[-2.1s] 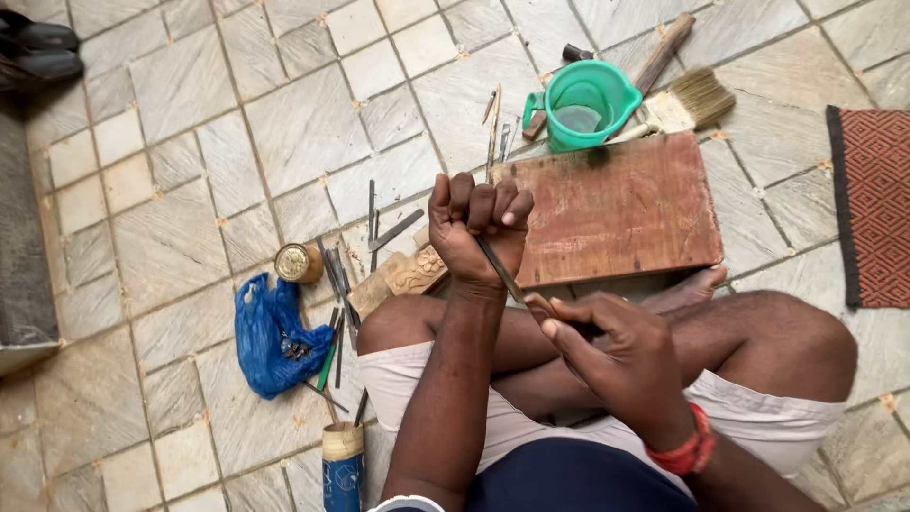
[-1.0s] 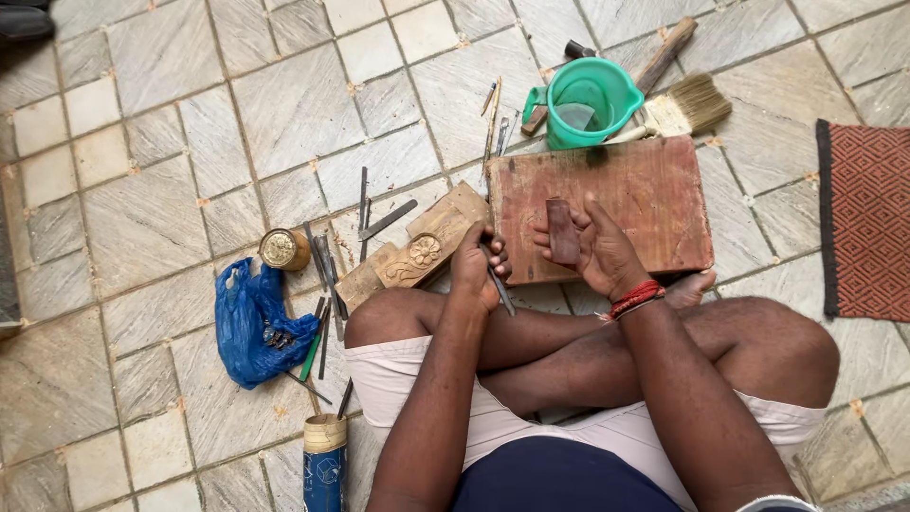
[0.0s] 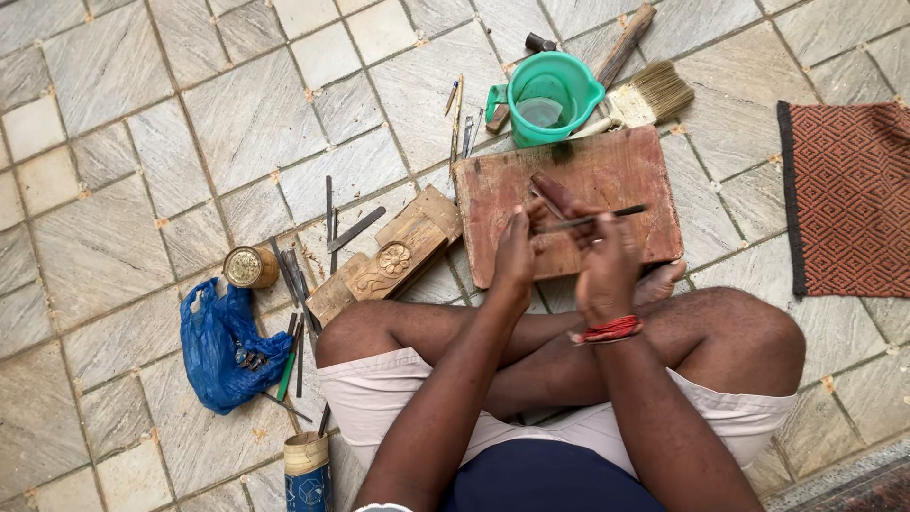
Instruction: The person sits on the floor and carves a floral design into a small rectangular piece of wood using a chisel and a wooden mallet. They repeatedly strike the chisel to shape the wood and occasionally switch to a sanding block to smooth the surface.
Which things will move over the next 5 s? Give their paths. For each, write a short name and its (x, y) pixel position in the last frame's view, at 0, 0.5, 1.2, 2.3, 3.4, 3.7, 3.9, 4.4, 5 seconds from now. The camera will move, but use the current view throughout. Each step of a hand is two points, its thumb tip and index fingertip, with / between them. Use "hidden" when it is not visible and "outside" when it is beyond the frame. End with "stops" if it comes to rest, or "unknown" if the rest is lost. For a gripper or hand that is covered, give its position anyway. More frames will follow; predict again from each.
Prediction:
thin metal chisel: (587, 219) (616, 213) (597, 207) (548, 250) (523, 251) (522, 236) (522, 240) (516, 223) (522, 243)
small reddish-brown sharpening block: (552, 195) (575, 200) (552, 214) (515, 221) (518, 228) stops
left hand: (521, 213)/(542, 206) (566, 204)/(563, 193) (554, 229)/(542, 188) (503, 257)/(518, 245) (506, 261)/(494, 216) stops
right hand: (612, 213)/(598, 210) (595, 212)/(596, 213) (574, 214)/(569, 216) (558, 248)/(555, 246) (517, 239)/(514, 238) (515, 238)/(515, 238) (518, 237)/(516, 239) (520, 235)/(517, 232) (517, 238)/(514, 231)

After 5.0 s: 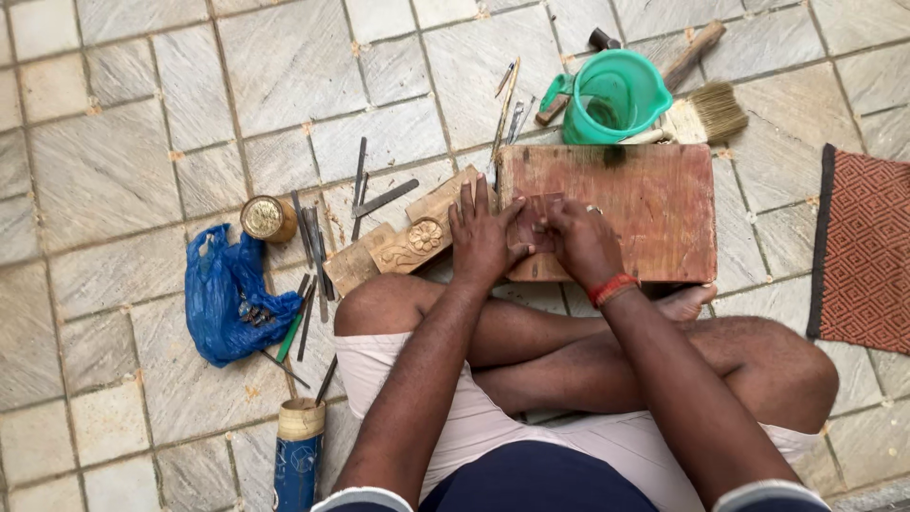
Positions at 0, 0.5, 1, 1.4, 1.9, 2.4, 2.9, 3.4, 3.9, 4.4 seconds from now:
thin metal chisel: (550, 226) (558, 231) (565, 228) (572, 191) (570, 238) (574, 258) (579, 251) (583, 251) (583, 253) (629, 217)
left hand: (531, 248)/(521, 193) (532, 249)/(520, 192) (532, 251)/(522, 194) (537, 253)/(528, 195) (569, 247)/(568, 224) (572, 255)/(562, 243) (583, 259)/(569, 242) (585, 265)/(566, 242) (586, 264)/(565, 244) (563, 261)/(561, 248)
right hand: (546, 221)/(543, 213) (550, 232)/(545, 228) (552, 227)/(547, 225) (558, 190)/(550, 180) (582, 243)/(570, 233) (580, 251)/(567, 245) (583, 260)/(578, 248) (588, 267)/(591, 254) (587, 266)/(591, 255) (635, 223)/(631, 206)

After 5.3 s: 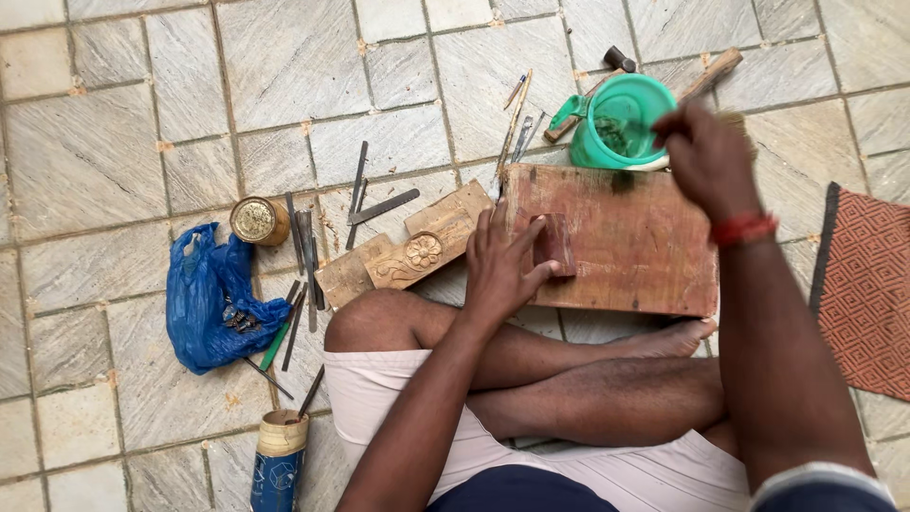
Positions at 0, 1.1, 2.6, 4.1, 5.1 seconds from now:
thin metal chisel: (663, 138) (557, 259) (563, 260) (580, 216) (591, 239)
right hand: (669, 137)/(654, 133) (549, 249)/(556, 251) (552, 246)/(552, 246) (561, 237)/(557, 230) (565, 232)/(559, 236)

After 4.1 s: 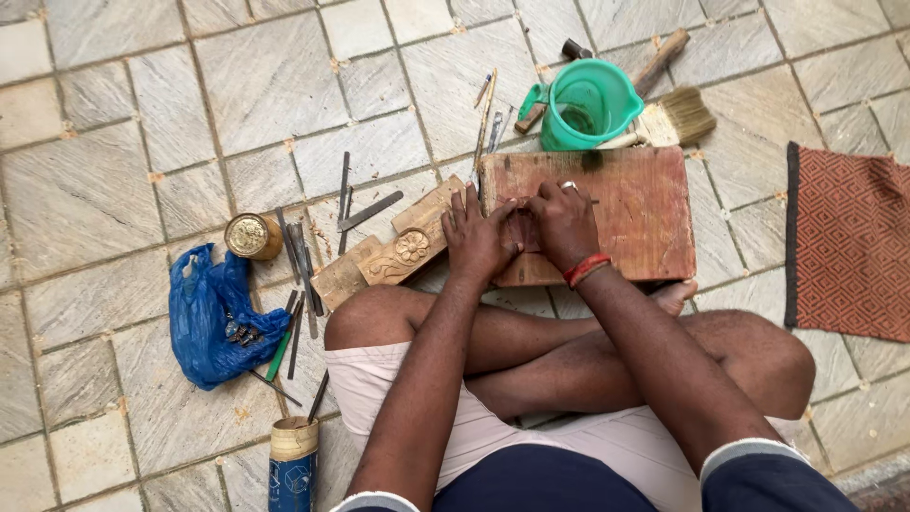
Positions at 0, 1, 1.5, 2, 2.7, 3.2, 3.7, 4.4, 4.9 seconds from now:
thin metal chisel: (555, 203) (567, 224) (560, 206) (562, 202) (560, 201) (556, 197) (554, 189) (572, 187) (587, 186)
left hand: (518, 252)/(513, 203) (521, 252)/(516, 204) (521, 251)/(515, 203) (522, 249)/(515, 201) (520, 244)/(513, 195) (520, 242)/(515, 192) (520, 243)/(515, 191) (501, 217)/(506, 196) (561, 213)/(557, 191)
right hand: (538, 225)/(534, 218) (542, 220)/(536, 224) (546, 221)/(545, 221) (547, 215)/(543, 214) (538, 206)/(538, 202) (540, 225)/(544, 219) (540, 193)/(541, 191) (594, 104)/(591, 108) (601, 200)/(589, 184)

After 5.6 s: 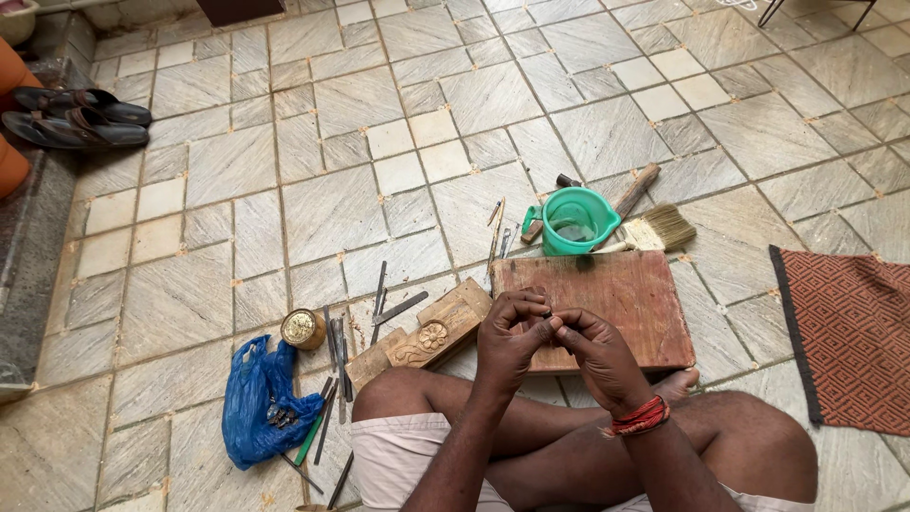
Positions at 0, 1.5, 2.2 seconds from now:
thin metal chisel: (553, 319) (555, 319) (573, 305)
left hand: (555, 322)/(546, 313) (553, 321)/(547, 317) (536, 312)/(536, 308)
right hand: (561, 326)/(550, 319) (562, 324)/(552, 319) (577, 311)/(571, 308)

